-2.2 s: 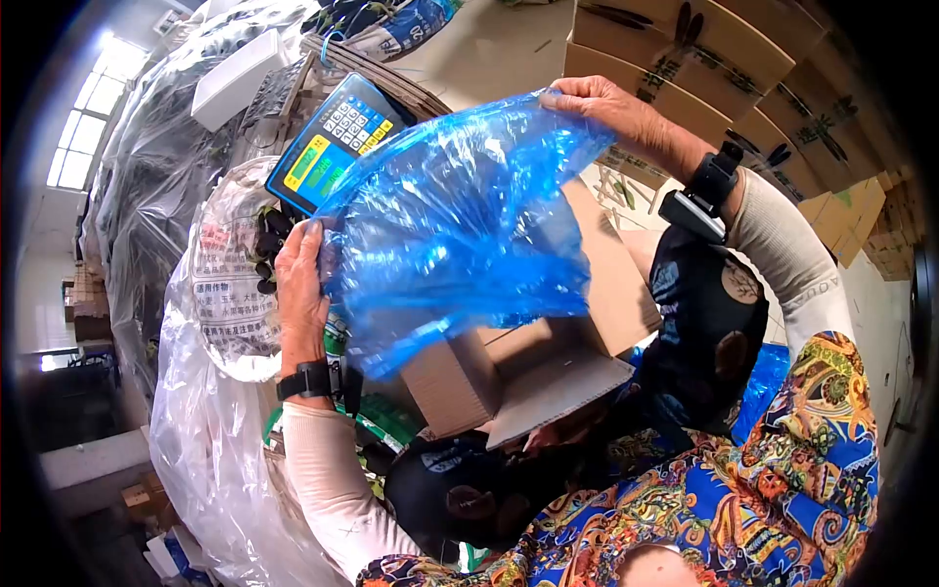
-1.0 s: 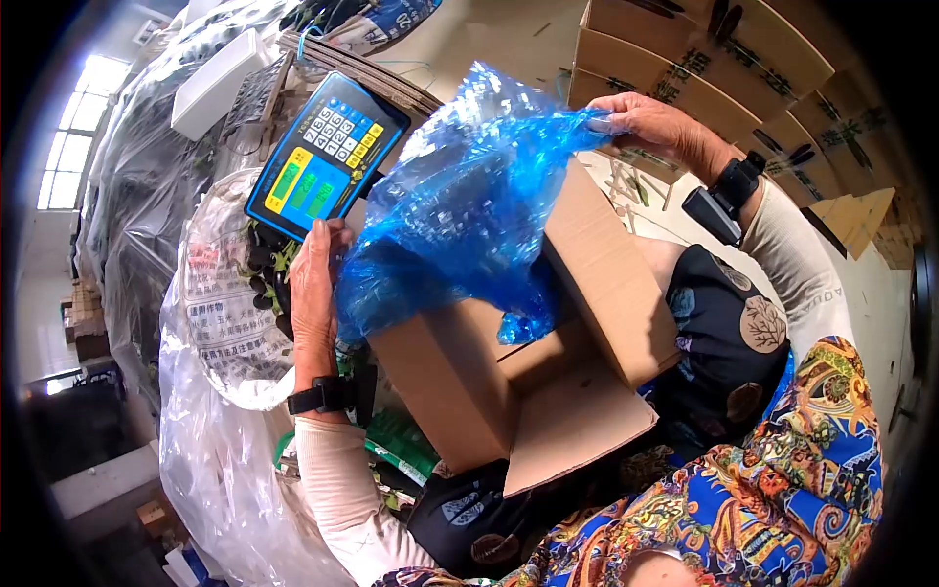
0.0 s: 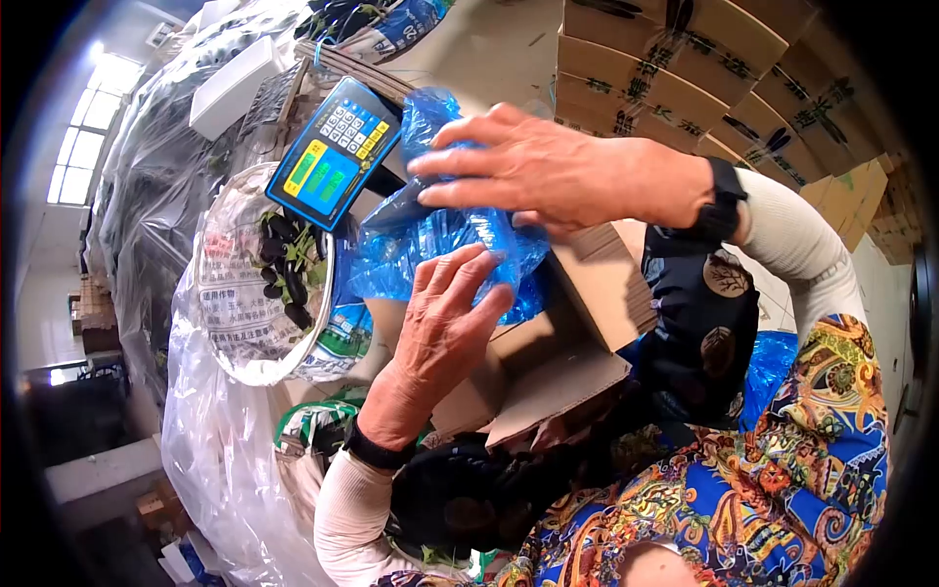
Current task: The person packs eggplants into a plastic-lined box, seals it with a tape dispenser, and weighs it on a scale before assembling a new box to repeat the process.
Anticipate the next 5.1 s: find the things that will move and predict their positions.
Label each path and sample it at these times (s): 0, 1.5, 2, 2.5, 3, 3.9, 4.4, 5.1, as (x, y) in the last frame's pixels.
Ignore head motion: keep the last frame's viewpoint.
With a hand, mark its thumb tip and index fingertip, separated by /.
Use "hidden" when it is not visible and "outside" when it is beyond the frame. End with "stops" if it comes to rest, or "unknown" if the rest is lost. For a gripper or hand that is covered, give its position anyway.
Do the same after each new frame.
blue plastic liner bag: (448, 235) (498, 310) (494, 284) (496, 281) (523, 293) (507, 291) (503, 295) (521, 301)
open cardboard box: (516, 326) (502, 317) (495, 296) (499, 283) (524, 295) (516, 291) (516, 297) (534, 310)
left hand: (489, 303)/(499, 294) (468, 459)/(470, 452) (403, 434)/(399, 421) (413, 386)/(426, 371) (452, 395)/(452, 379) (459, 403)/(456, 384) (373, 280)/(374, 267) (395, 296)/(396, 294)
right hand: (511, 207)/(438, 198) (659, 330)/(651, 324) (641, 331)/(617, 317) (634, 313)/(617, 298) (599, 220)/(597, 226) (563, 165)/(562, 167) (491, 162)/(491, 157) (501, 151)/(500, 146)

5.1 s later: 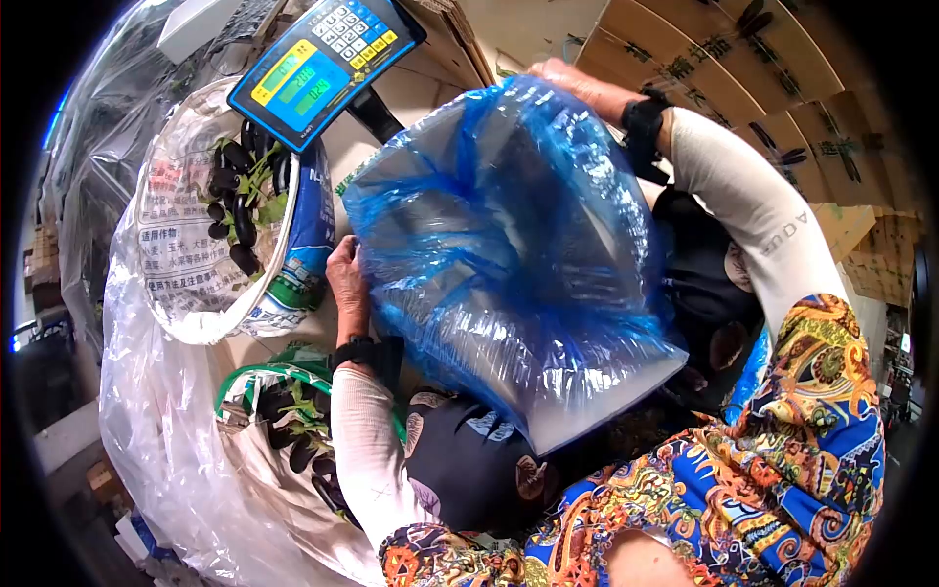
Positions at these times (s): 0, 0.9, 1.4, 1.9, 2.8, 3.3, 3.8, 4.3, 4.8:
blue plastic liner bag: (511, 261) (505, 252) (506, 230) (502, 260) (505, 241) (506, 230) (493, 244) (507, 217) (495, 208)
open cardboard box: (514, 271) (514, 249) (514, 249) (517, 252) (516, 251) (517, 248) (499, 260) (490, 265) (490, 265)
green-rimmed woven sack: (301, 448) (301, 448) (301, 448) (301, 448) (301, 448) (301, 448) (301, 448) (343, 489) (343, 490)
left hand: (363, 241)/(363, 239) (472, 306)/(476, 282) (436, 275)/(427, 248) (417, 294)/(423, 274) (420, 302)/(428, 285) (426, 296)/(427, 276) (411, 308)/(409, 290) (465, 459)/(436, 450) (459, 459)/(453, 451)
right hand: (517, 94)/(514, 89) (520, 256)/(468, 232) (520, 241)/(524, 239) (472, 239)/(462, 220) (528, 299)/(512, 292) (511, 277)/(502, 262) (530, 304)/(518, 311) (533, 268)/(526, 256) (533, 281)/(528, 272)

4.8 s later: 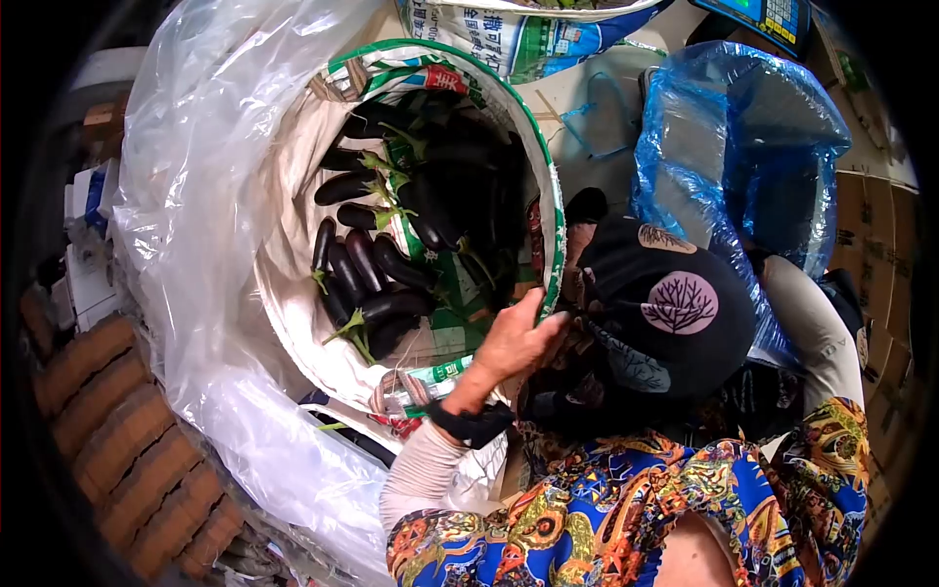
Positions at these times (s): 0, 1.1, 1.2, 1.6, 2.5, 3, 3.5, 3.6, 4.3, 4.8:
long dark purple eggplant: hidden (433, 166) (543, 97) (843, 210) hidden hidden hidden hidden hidden (762, 172)
long dark purple eggplant: hidden hidden hidden hidden hidden hidden hidden hidden (437, 161) outside
left hand: (548, 314)/(543, 303) (410, 222)/(446, 210) (501, 165)/(523, 149) (738, 114)/(720, 112) (440, 203)/(434, 200) (383, 157)/(367, 152) (402, 176)/(388, 163) (404, 191)/(391, 177) (448, 182)/(419, 169) (622, 43)/(587, 9)
right hand: (710, 250)/(709, 242) (759, 184)/(742, 174) (774, 169)/(735, 122) (832, 199)/(808, 156) (701, 228)/(704, 218) (710, 267)/(711, 260) (716, 274)/(717, 271) (718, 275)/(718, 272) (724, 254)/(723, 257) (804, 129)/(786, 108)

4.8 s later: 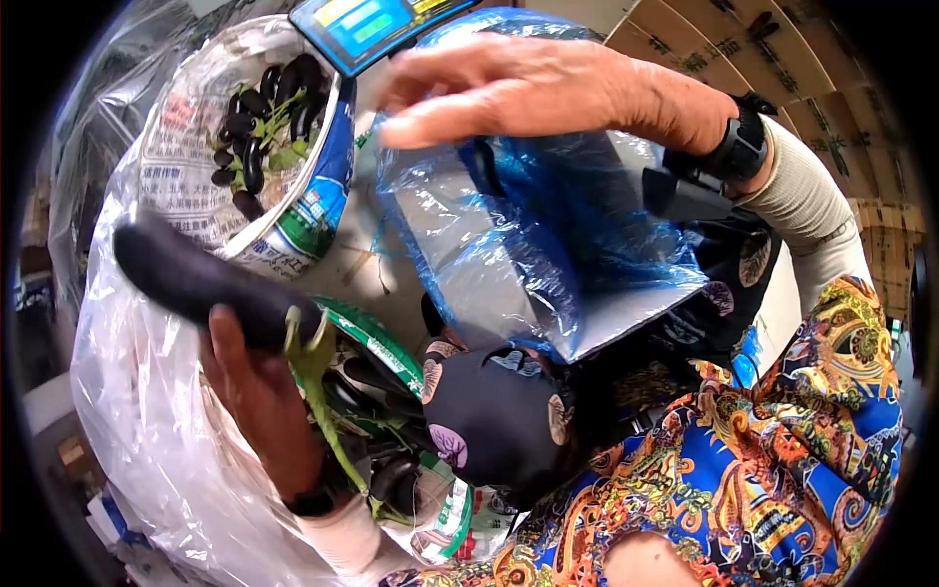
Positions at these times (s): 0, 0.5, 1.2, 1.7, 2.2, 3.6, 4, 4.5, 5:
blue plastic liner bag: (536, 205) (536, 205) (536, 205) (536, 205) (536, 205) (540, 191) (521, 191) (517, 195) (515, 197)
open cardboard box: (543, 213) (543, 213) (543, 213) (543, 213) (543, 213) (544, 198) (523, 199) (519, 202) (517, 204)
long dark purple eggplant: (213, 291) (542, 197) (511, 169) hidden hidden (520, 163) stops
long dark purple eggplant: hidden hidden hidden (373, 375) (375, 376) (380, 188) (528, 162) (523, 167) (547, 164)
left hand: (251, 322)/(235, 282) (388, 248)/(388, 218) (338, 359)/(338, 344) (364, 423)/(359, 420) (404, 371)/(389, 373) (297, 251)/(354, 231) (529, 162)/(532, 175) (539, 205)/(515, 200) (495, 201)/(486, 163)
right hand: (425, 143)/(413, 128) (514, 182)/(524, 191) (536, 208)/(519, 184) (553, 221)/(544, 209) (560, 211)/(555, 196) (598, 160)/(567, 141) (576, 158)/(543, 98) (575, 155)/(518, 107) (567, 157)/(529, 110)

